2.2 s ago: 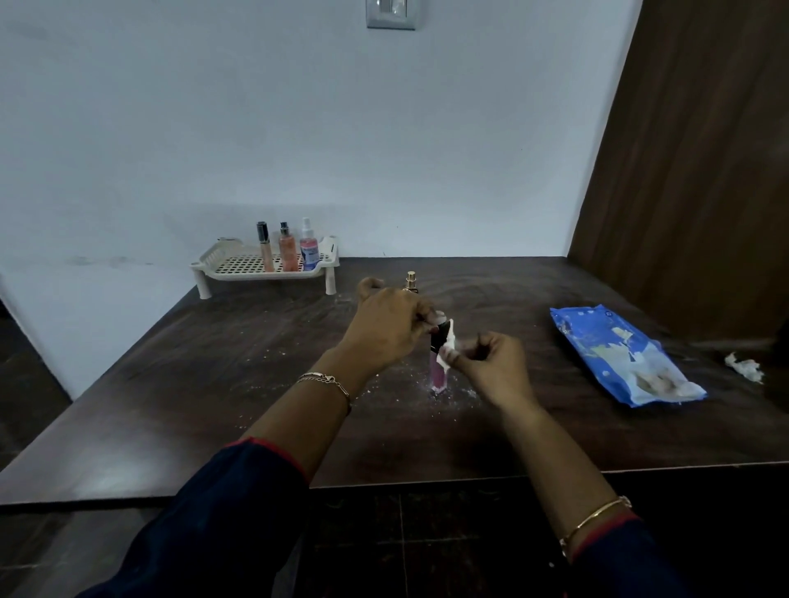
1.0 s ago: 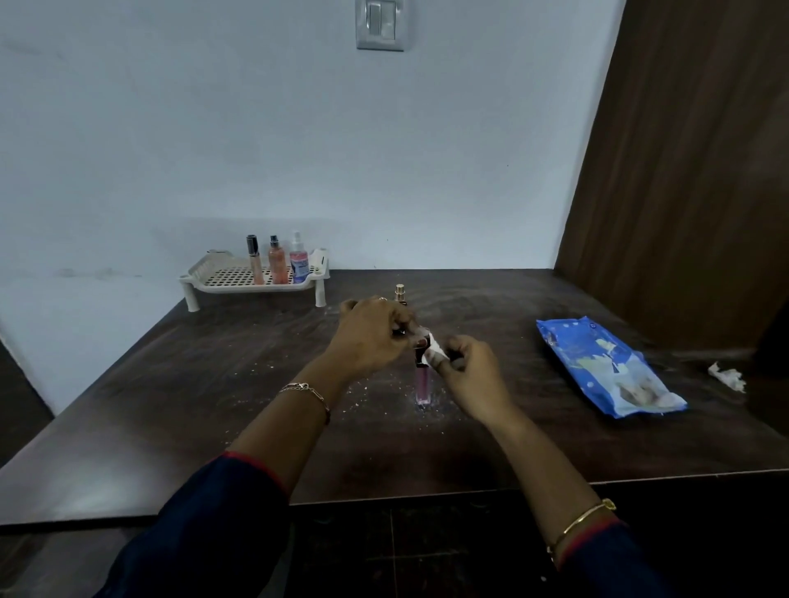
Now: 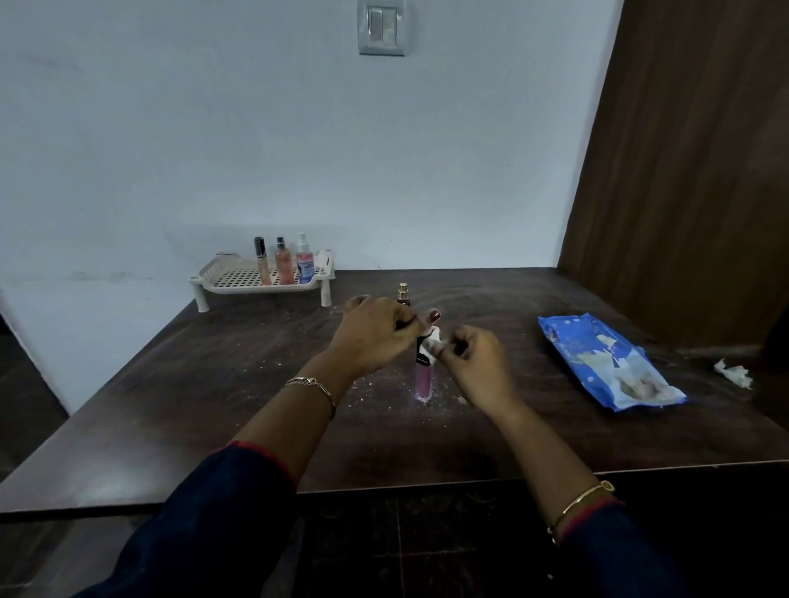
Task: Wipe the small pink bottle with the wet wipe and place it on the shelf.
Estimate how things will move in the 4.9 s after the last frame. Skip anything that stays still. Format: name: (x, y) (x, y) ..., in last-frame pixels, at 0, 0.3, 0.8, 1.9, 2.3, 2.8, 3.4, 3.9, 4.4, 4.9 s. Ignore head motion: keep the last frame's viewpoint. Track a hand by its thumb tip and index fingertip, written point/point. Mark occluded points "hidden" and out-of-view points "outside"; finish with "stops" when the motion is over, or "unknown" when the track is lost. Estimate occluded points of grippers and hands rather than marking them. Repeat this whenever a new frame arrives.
pink bottle with black cap: (424, 365) (424, 366) (426, 367) (402, 368) (391, 362) (389, 364) (401, 373) (405, 373) (401, 375) (392, 365)
crumpled white wet wipe: (432, 344) (437, 360) (434, 395) (417, 395) (408, 382) (422, 341) (393, 347) (396, 332) (396, 344) (397, 328)
left hand: (437, 310)/(397, 341) (437, 316)/(410, 344) (436, 341)/(422, 337) (383, 348)/(384, 343) (402, 374)/(404, 368) (391, 365)/(401, 365) (405, 374)/(415, 380) (409, 375)/(420, 380) (406, 378)/(413, 390) (395, 368)/(409, 365)
right hand: (426, 342)/(450, 360) (432, 353)/(445, 372) (424, 385)/(433, 386) (410, 380)/(421, 386) (400, 384)/(418, 386) (430, 348)/(423, 338) (409, 363)/(394, 351) (414, 344)/(398, 333) (415, 356)/(400, 346) (416, 339)/(403, 329)

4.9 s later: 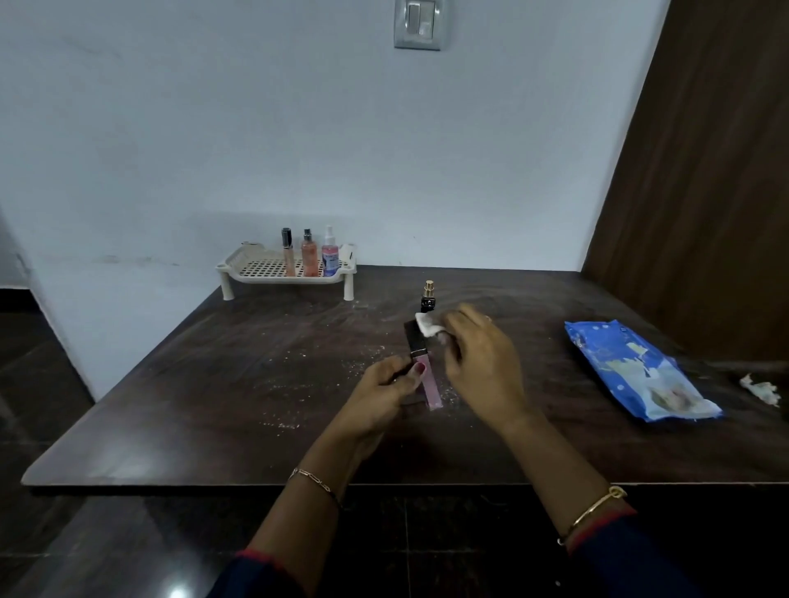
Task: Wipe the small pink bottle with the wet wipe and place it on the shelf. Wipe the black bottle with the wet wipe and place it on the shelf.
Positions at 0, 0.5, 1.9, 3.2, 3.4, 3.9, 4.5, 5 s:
pink bottle with black cap: (422, 363) (405, 365) (390, 323) (270, 250) (271, 250) (274, 251) stops
crumpled white wet wipe: (429, 325) (414, 367) (420, 341) (331, 300) (331, 299) (349, 292) (445, 315) (474, 319)
left hand: (425, 365)/(438, 364) (409, 348)/(418, 357) (396, 332)/(390, 306) (282, 255)/(266, 246) (284, 256)/(266, 247) (294, 244)/(273, 229) (421, 276)/(422, 269) (441, 289)/(440, 284)
right hand: (447, 337)/(435, 327) (428, 373)/(410, 363) (409, 346)/(416, 340) (326, 304)/(330, 297) (329, 304)/(330, 295) (343, 295)/(346, 289) (438, 317)/(441, 312) (471, 319)/(472, 315)

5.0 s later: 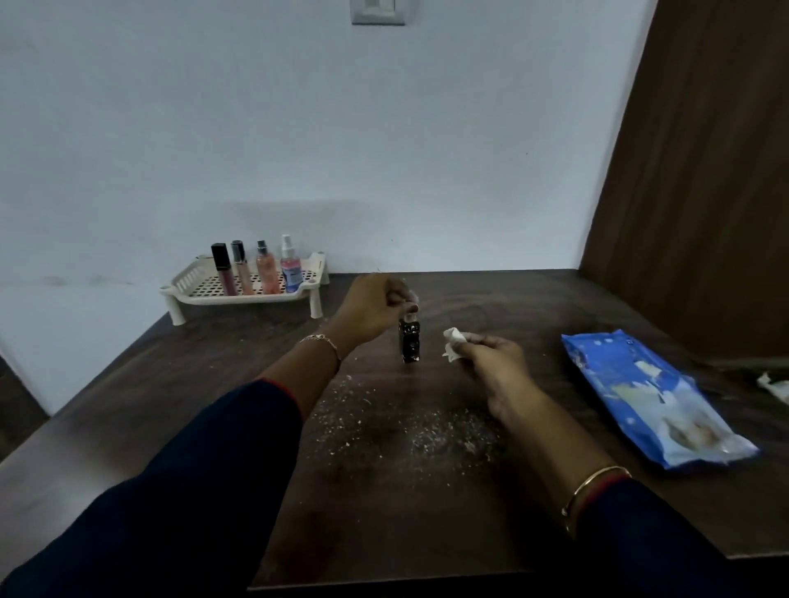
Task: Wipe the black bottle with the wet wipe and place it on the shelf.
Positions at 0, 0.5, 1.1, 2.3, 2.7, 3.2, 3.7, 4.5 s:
black bottle with gold top: (411, 337) (450, 388) (453, 384) (452, 415) (457, 410) (456, 418) (441, 403) (441, 401)
crumpled white wet wipe: (454, 343) (464, 370) (459, 411) (446, 382) (452, 459) (453, 410) (478, 393) (440, 380)
left hand: (413, 307)/(412, 301) (443, 352)/(443, 354) (465, 351)/(458, 344) (455, 372)/(452, 363) (460, 372)/(457, 365) (454, 373)/(452, 366) (440, 367)/(445, 356) (440, 368)/(445, 356)
right hand: (449, 343)/(451, 337) (465, 376)/(464, 367) (471, 423)/(455, 422) (470, 406)/(443, 396) (472, 472)/(445, 464) (469, 430)/(450, 421) (495, 407)/(493, 419) (462, 398)/(437, 389)

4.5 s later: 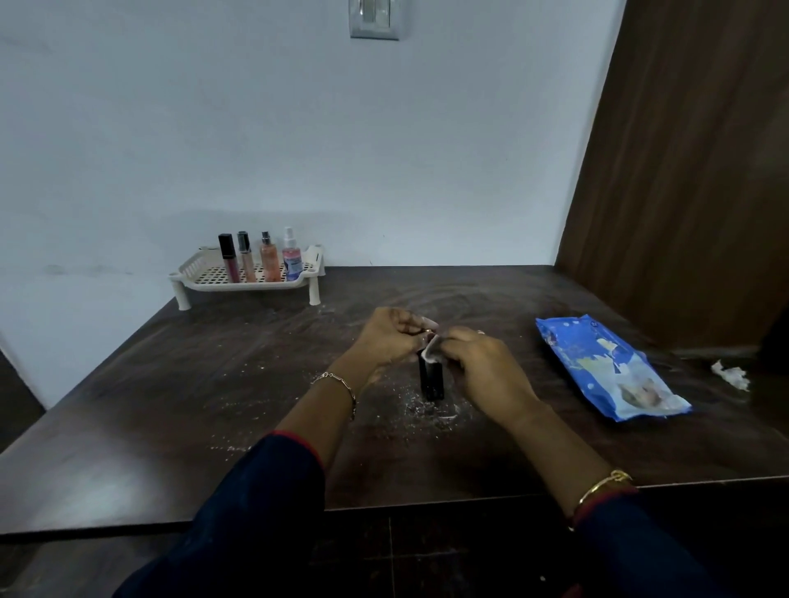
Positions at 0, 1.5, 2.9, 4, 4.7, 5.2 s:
black bottle with gold top: (430, 371) (409, 376) (405, 385) (403, 344) (357, 322) (241, 291)
crumpled white wet wipe: (430, 349) (436, 394) (410, 362) (443, 351) (403, 335) (307, 316)
left hand: (430, 340)/(435, 330) (412, 339)/(415, 333) (398, 372)/(391, 338) (387, 325)/(379, 310) (366, 306)/(353, 290) (272, 284)/(252, 271)
right hand: (449, 364)/(428, 357) (452, 398)/(434, 399) (414, 366)/(402, 357) (412, 369)/(424, 346) (382, 337)/(395, 335) (290, 307)/(302, 311)

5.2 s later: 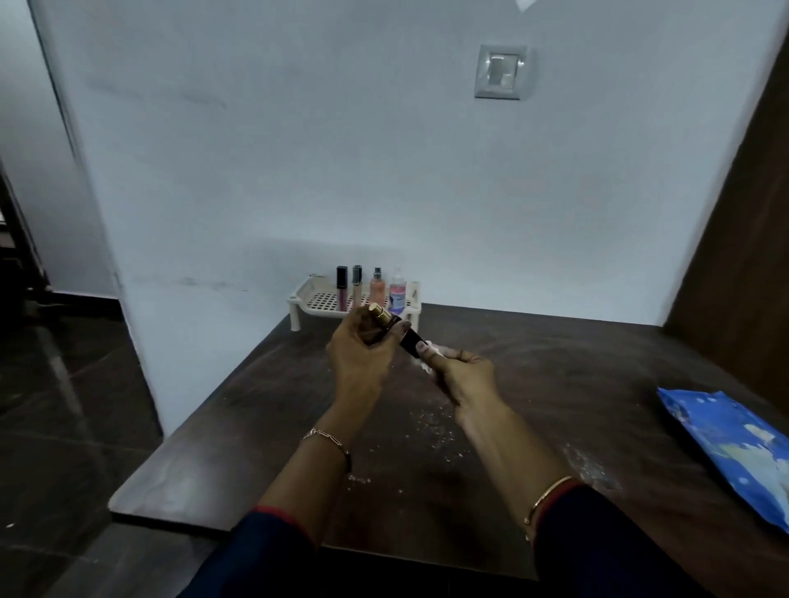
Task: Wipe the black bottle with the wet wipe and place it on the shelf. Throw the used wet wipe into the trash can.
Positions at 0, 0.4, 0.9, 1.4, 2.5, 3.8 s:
black bottle with gold top: (403, 333) (311, 280) (315, 283) (317, 283) (326, 296) hidden
crumpled white wet wipe: (430, 356) (364, 323) (372, 320) (380, 318) (517, 364) outside
left hand: (407, 324)/(391, 310) (323, 267)/(305, 264) (329, 277)/(314, 274) (333, 278)/(312, 272) (503, 382)/(509, 369) outside
right hand: (417, 346)/(424, 351) (360, 314)/(368, 312) (367, 313)/(376, 313) (374, 317)/(382, 313) (517, 378)/(514, 360) outside

